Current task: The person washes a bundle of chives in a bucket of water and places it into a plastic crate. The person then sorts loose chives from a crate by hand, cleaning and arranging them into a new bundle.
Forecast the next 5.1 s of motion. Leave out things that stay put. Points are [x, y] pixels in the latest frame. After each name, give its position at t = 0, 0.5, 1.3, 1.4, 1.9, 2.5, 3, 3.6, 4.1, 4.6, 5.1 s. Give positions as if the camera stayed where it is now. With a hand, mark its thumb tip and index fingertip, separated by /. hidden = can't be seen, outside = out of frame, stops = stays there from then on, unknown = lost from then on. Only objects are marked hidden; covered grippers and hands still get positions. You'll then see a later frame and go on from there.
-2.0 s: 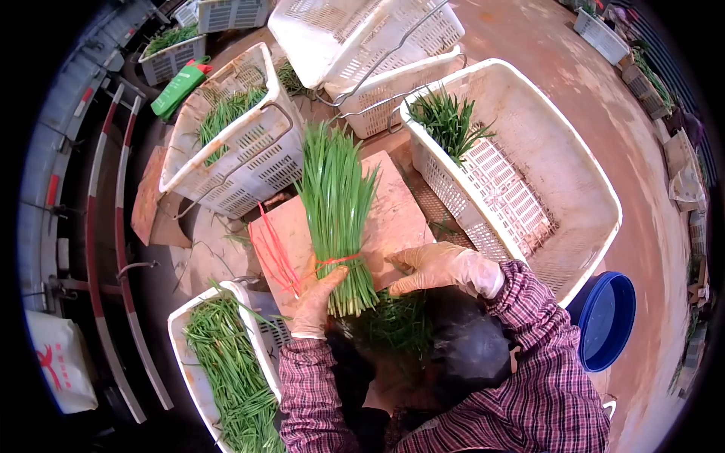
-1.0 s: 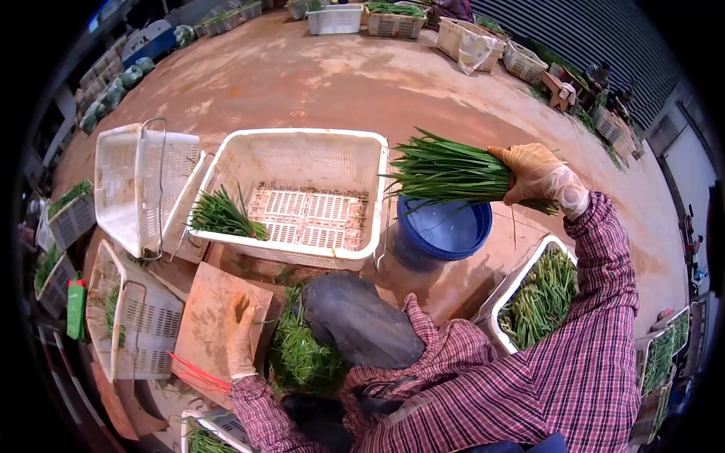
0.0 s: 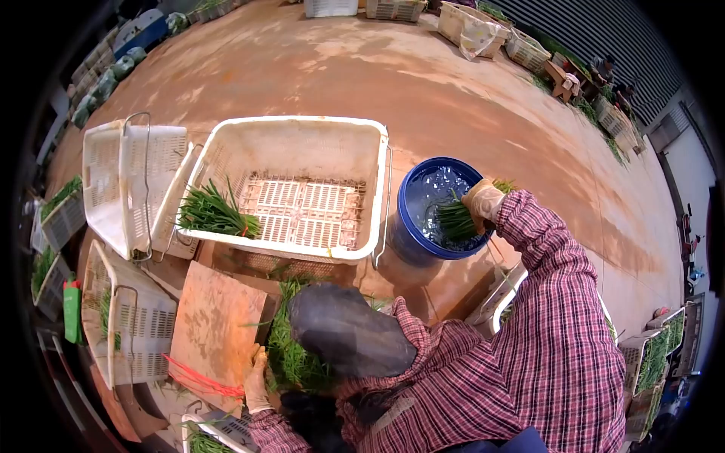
chive bundle tied with red string: [462, 215] [488, 181] [387, 198] [388, 191] [445, 157] [442, 197] [455, 181] [489, 126] [488, 122] [466, 157] [488, 107]
left hand: [264, 356]/[259, 347] [338, 250]/[328, 224] [420, 218]/[405, 203] [431, 211]/[416, 194] [479, 179]/[463, 166] [456, 216]/[442, 207] [352, 217]/[335, 196] [228, 331]/[226, 319] [230, 337]/[228, 327] [234, 334]/[234, 324] [339, 235]/[328, 217]
right hand: [485, 232]/[475, 209] [529, 211]/[510, 174] [452, 249]/[450, 189] [454, 244]/[454, 184] [470, 222]/[473, 169] [452, 222]/[454, 191] [465, 196]/[465, 183] [505, 131]/[502, 120] [505, 127]/[503, 113] [483, 153]/[482, 142] [509, 91]/[502, 78]

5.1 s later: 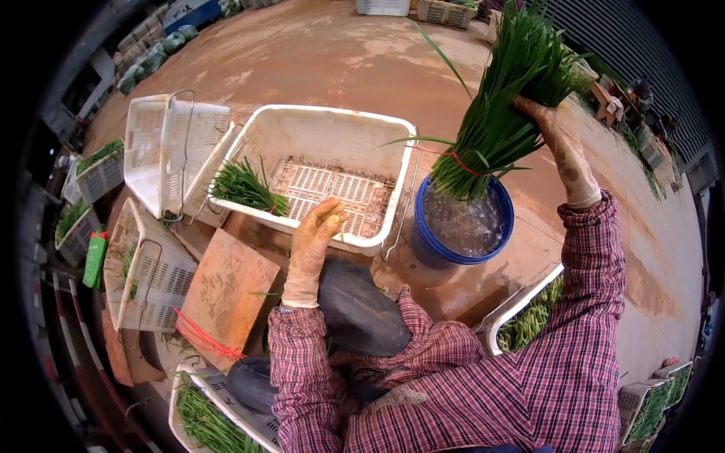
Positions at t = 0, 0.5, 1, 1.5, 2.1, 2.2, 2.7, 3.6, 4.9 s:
chive bundle tied with red string: [501, 113] [338, 97] [262, 136] [245, 149] stops
left hand: [338, 218]/[334, 201] [242, 280]/[239, 279] [254, 287]/[237, 284] [255, 290]/[238, 285] [255, 289]/[239, 286] [255, 290]/[239, 287] [254, 295]/[242, 293] [220, 357]/[231, 342] [258, 338]/[264, 332]
right hand: [514, 95]/[513, 83] [347, 96]/[352, 88] [268, 138]/[274, 134] [251, 159]/[259, 150] [260, 160]/[268, 143] [261, 160]/[271, 143] [245, 230]/[241, 224] [192, 295]/[200, 300] [428, 191]/[434, 187]

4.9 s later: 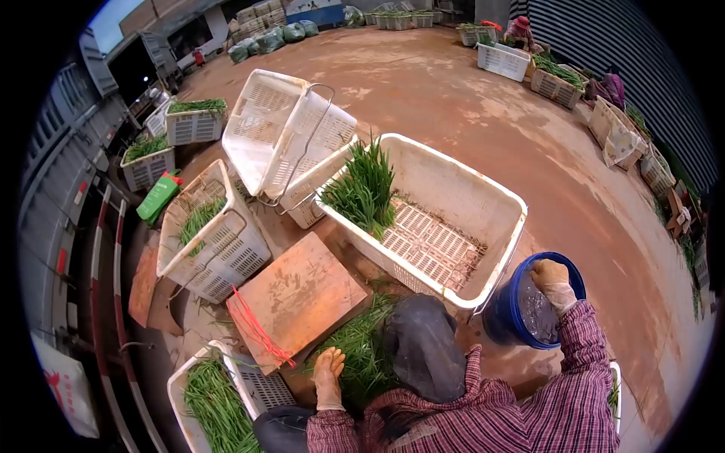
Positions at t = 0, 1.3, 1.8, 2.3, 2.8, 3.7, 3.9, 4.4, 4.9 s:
single red plastic tie: hidden hidden hidden hidden hidden hidden hidden [282, 314] [293, 292]
left hand: [326, 353]/[332, 349] [264, 368]/[259, 357] [262, 365]/[258, 355] [262, 364]/[259, 356] [257, 368]/[251, 358] [232, 371]/[225, 364] [230, 371]/[223, 364] [232, 372]/[227, 364] [235, 377]/[231, 373]
right hand: [531, 272]/[535, 270] [238, 416]/[217, 414] [236, 405]/[230, 402] [262, 395]/[267, 401] [357, 352]/[367, 334] [347, 371]/[360, 367] [315, 364]/[316, 360] [298, 340]/[303, 338] [315, 330]/[321, 326]

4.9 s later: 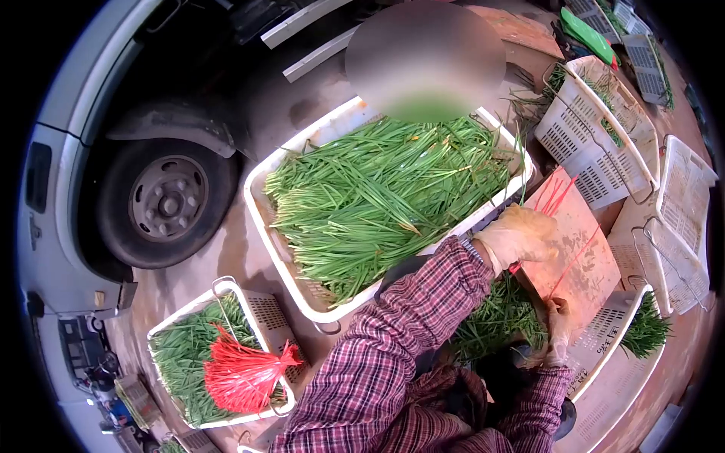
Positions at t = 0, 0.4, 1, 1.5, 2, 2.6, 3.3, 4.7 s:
bunch of loose chives: hidden hidden [380, 175] [328, 120] [505, 220] [506, 239] [499, 242] [432, 188]
left hand: [552, 255]/[544, 234] [372, 181]/[364, 151] [374, 183]/[374, 171] [325, 127]/[325, 127] [488, 226]/[492, 214] [438, 172]/[414, 137] [433, 177]/[411, 151] [419, 191]/[419, 169]
right hand: [549, 299]/[550, 301] [536, 318]/[543, 311] [514, 319]/[520, 310] [508, 318]/[513, 309] [516, 206]/[527, 185] [524, 218]/[510, 215] [513, 221]/[499, 220] [425, 163]/[430, 160]

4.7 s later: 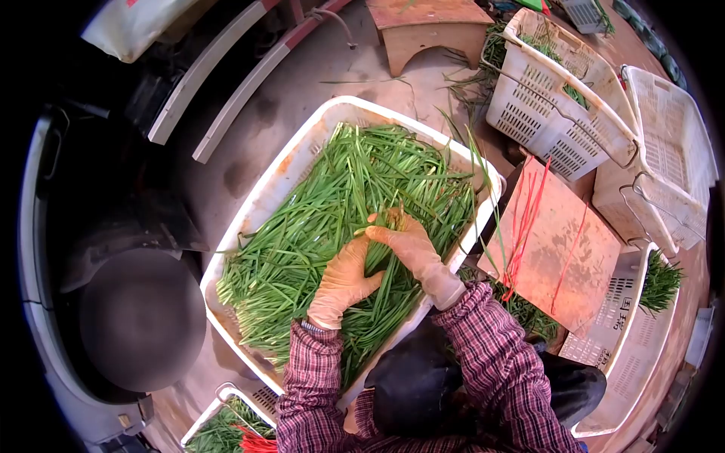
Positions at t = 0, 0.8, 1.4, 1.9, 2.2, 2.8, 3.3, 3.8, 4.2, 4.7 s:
bunch of loose chives: [387, 255] [395, 282] [380, 274] [397, 278] [401, 275] [398, 256] [398, 264] [393, 254] [397, 257] [389, 255]
left hand: [375, 264]/[365, 237] [350, 167]/[347, 164] [203, 183]/[206, 169] [383, 211]/[364, 200] [394, 222]/[374, 211] [369, 220]/[365, 213] [379, 223]/[373, 215] [370, 237]/[370, 225] [371, 230]/[371, 222] [370, 245]/[372, 230]
right hand: [370, 231]/[375, 219] [385, 288]/[378, 272] [386, 282]/[381, 264] [387, 284]/[382, 266] [388, 279]/[382, 262] [390, 244]/[391, 230] [385, 259]/[384, 244] [387, 237]/[387, 216] [390, 237]/[390, 227] [385, 238]/[388, 222]

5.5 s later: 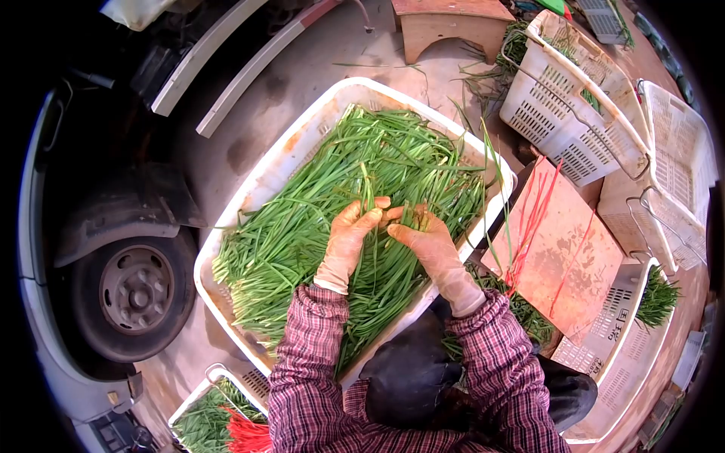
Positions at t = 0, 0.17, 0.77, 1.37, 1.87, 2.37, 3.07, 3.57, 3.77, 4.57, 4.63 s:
bunch of loose chives: [399, 247] [398, 249] [408, 248] [417, 240] [402, 241] [434, 247] [606, 335] [569, 357] [561, 357] [549, 373] [545, 371]
left hand: [379, 212]/[388, 203] [383, 215]/[393, 205] [383, 227]/[390, 220] [375, 240]/[379, 208] [409, 206]/[409, 173] [299, 251]/[308, 225] [588, 359]/[615, 272] [565, 357]/[572, 335] [560, 368]/[568, 345] [557, 369]/[562, 346] [557, 366]/[561, 342]
right hand: [393, 227]/[393, 213] [389, 229]/[392, 215] [405, 217]/[407, 204] [416, 207]/[421, 197] [397, 233]/[398, 207] [489, 212]/[490, 197] [645, 325]/[650, 301] [635, 318]/[625, 302] [621, 310]/[609, 304] [592, 323]/[582, 299] [584, 324]/[577, 299]

